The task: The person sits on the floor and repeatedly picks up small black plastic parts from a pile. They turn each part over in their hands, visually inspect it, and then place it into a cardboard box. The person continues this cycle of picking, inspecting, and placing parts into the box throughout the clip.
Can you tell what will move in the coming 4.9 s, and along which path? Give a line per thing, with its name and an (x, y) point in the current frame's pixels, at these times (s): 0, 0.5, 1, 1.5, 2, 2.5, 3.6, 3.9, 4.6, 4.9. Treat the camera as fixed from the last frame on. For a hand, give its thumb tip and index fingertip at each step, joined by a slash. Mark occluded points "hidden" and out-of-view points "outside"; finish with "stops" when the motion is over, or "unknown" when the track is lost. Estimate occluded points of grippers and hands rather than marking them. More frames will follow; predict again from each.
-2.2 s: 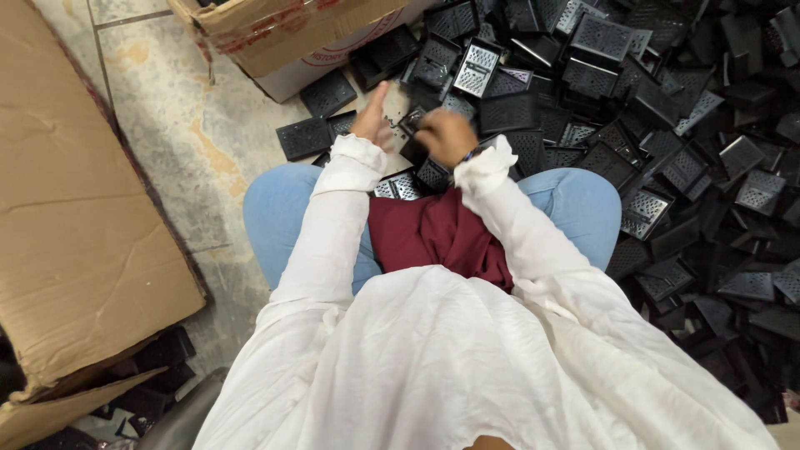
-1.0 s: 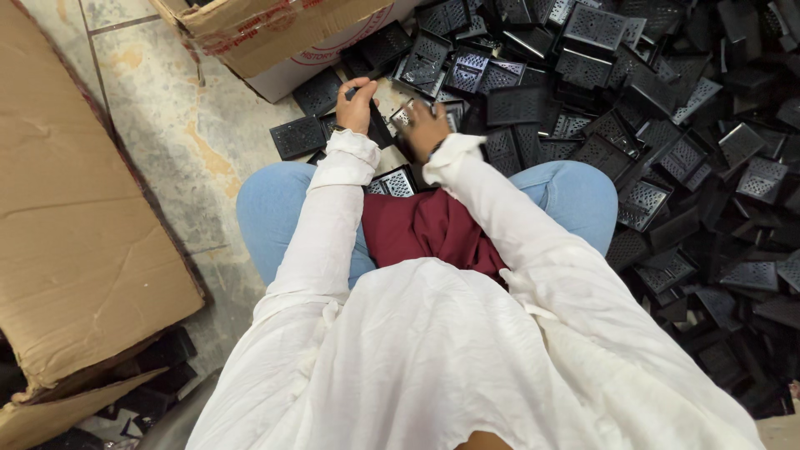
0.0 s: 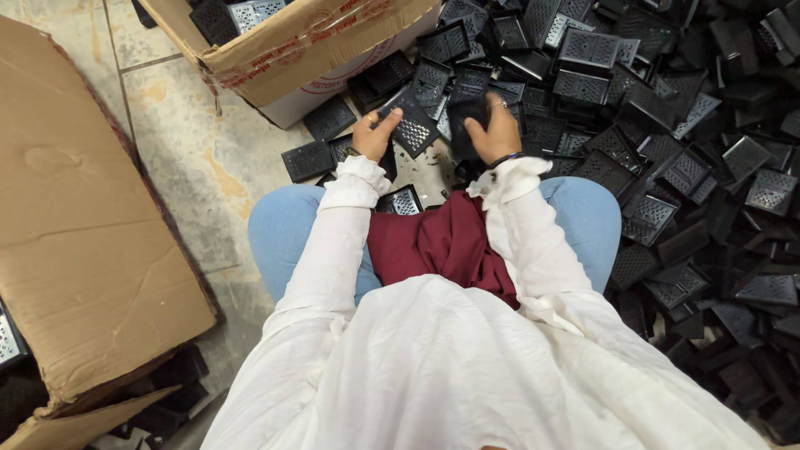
black plastic cover: (385, 157) (383, 132) (398, 132) (401, 139) (394, 126) hidden hidden hidden hidden hidden
black perforated grater plate: (412, 124) (398, 129) (405, 132) (407, 138) (397, 129) hidden hidden hidden hidden hidden
black plastic cover: hidden hidden hidden hidden hidden (381, 168) (355, 117) (361, 119) (373, 120) (378, 121)
black perforated grater plate: hidden hidden hidden hidden hidden (396, 129) (400, 133) (395, 108) (383, 125) (386, 125)
left hand: (403, 105)/(405, 106) (337, 92)/(387, 89) (380, 94)/(398, 94) (391, 105)/(398, 97) (383, 95)/(383, 83) (252, 92)/(264, 88) (310, 76)/(344, 79) (322, 76)/(355, 76) (338, 84)/(373, 81) (348, 85)/(379, 80)
right hand: (458, 122)/(472, 97) (403, 152)/(409, 122) (402, 158)/(407, 128) (400, 163)/(406, 131) (418, 138)/(418, 125) (358, 82)/(369, 72) (397, 155)/(406, 129) (398, 122)/(401, 105) (383, 142)/(387, 118) (384, 141)/(387, 117)

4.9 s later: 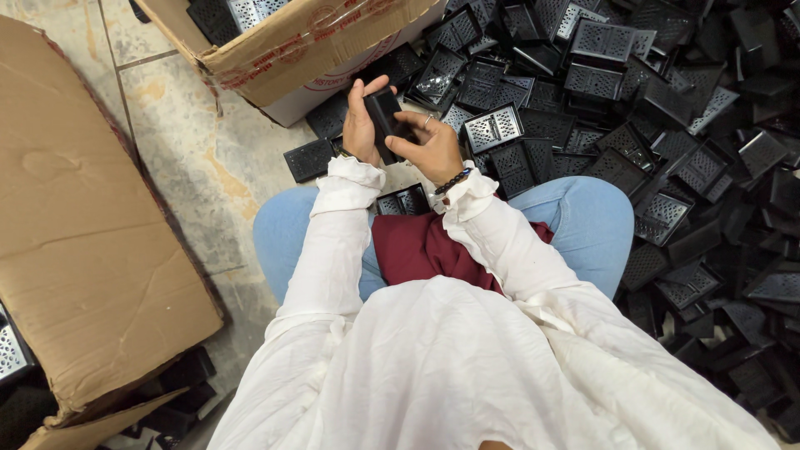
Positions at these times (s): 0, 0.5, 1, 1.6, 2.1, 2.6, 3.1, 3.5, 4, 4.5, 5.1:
black plastic cover: (384, 122) (385, 127) (384, 125) (349, 57) (308, 35) hidden hidden hidden hidden hidden hidden
black perforated grater plate: (392, 126) (394, 130) (388, 125) (349, 57) (309, 35) hidden hidden hidden hidden hidden hidden
flat black plastic cover: (309, 160) (309, 160) (309, 160) (309, 160) (309, 160) (309, 160) (342, 139) hidden hidden hidden hidden
black plastic tray: (345, 162) (345, 162) (345, 162) (345, 162) (345, 162) (345, 162) (381, 138) hidden hidden hidden hidden
black-framed shiny grater plate: (402, 201) (402, 201) (402, 201) (402, 201) (402, 201) (402, 201) (388, 204) (433, 129) hidden hidden hidden
left hand: (353, 84)/(384, 78) (359, 93)/(383, 81) (363, 87)/(372, 79) (374, 101)/(364, 79) (307, 73)/(299, 45) (270, 116)/(244, 111) (346, 173)/(340, 154) (372, 145)/(374, 112) (432, 216)/(429, 215) (467, 203)/(463, 201) (491, 167)/(476, 161)
right hand: (390, 143)/(393, 117) (394, 150)/(395, 120) (401, 129)/(397, 111) (395, 75)/(404, 58) (345, 30)/(354, 12) (340, 109)/(327, 62) (394, 218)/(376, 185) (428, 156)/(451, 99) (581, 317)/(580, 319) (589, 239)/(568, 237) (611, 166)/(597, 175)

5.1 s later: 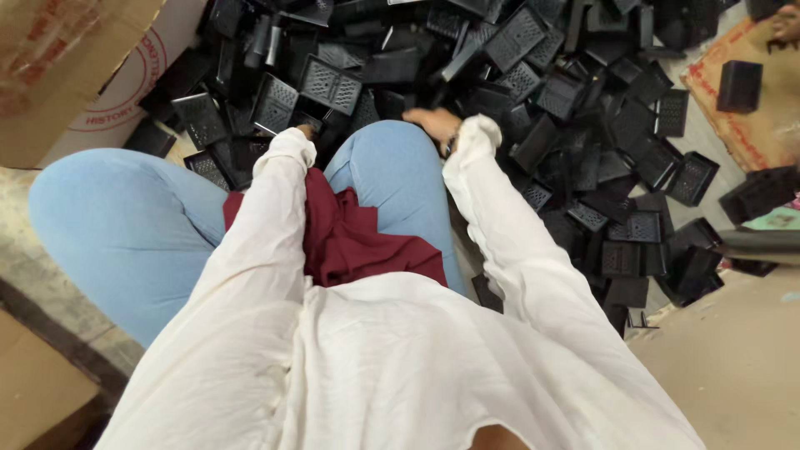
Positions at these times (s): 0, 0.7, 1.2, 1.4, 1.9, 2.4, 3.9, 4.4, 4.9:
left hand: (317, 145)/(304, 144) (290, 179)/(274, 166) (302, 235)/(284, 225) (309, 223)/(303, 211) (311, 211)/(298, 211) (311, 210)/(292, 209) (308, 202)/(305, 197) (308, 201)/(302, 199) (309, 200)/(295, 200)
right hand: (400, 109)/(401, 121) (492, 237)/(517, 227) (449, 141)/(494, 130) (432, 110)/(470, 101) (357, 95)/(364, 58) (581, 220)/(591, 218) (568, 216)/(589, 220) (531, 200)/(553, 189) (470, 228)/(482, 218)

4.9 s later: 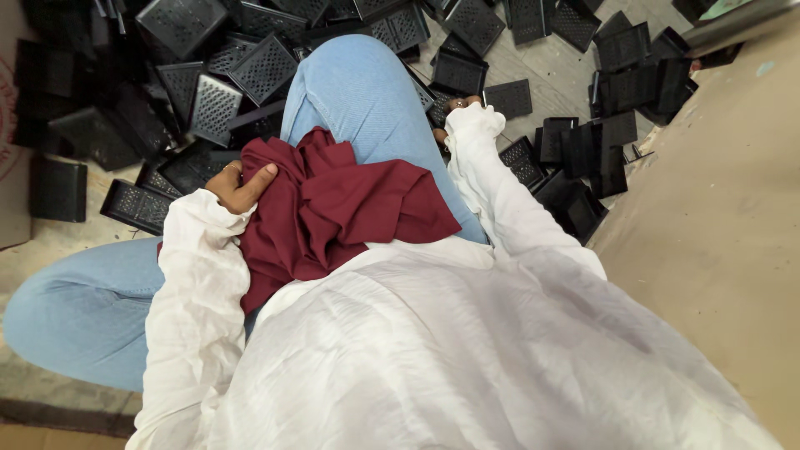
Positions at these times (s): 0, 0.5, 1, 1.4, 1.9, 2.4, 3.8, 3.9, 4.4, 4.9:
black plastic cover: hidden hidden hidden hidden hidden hidden (44, 102) (32, 118) (87, 116) (76, 108)
black perforated grater plate: hidden hidden hidden hidden hidden hidden (47, 81) (54, 29) (93, 96) (93, 104)
left hand: (270, 169)/(256, 178) (273, 172)/(255, 147) (276, 169)/(261, 157) (275, 170)/(257, 162) (287, 191)/(276, 185) (266, 173)/(243, 163) outside outside outside/(53, 72) (20, 104)/(55, 73)
right hand: (447, 131)/(455, 115) (439, 53)/(458, 38) (452, 113)/(456, 91) (443, 102)/(452, 89) (428, 68)/(437, 64) outside (51, 85)/(23, 63) (69, 61)/(43, 23) (111, 134)/(81, 80) (98, 143)/(78, 94)

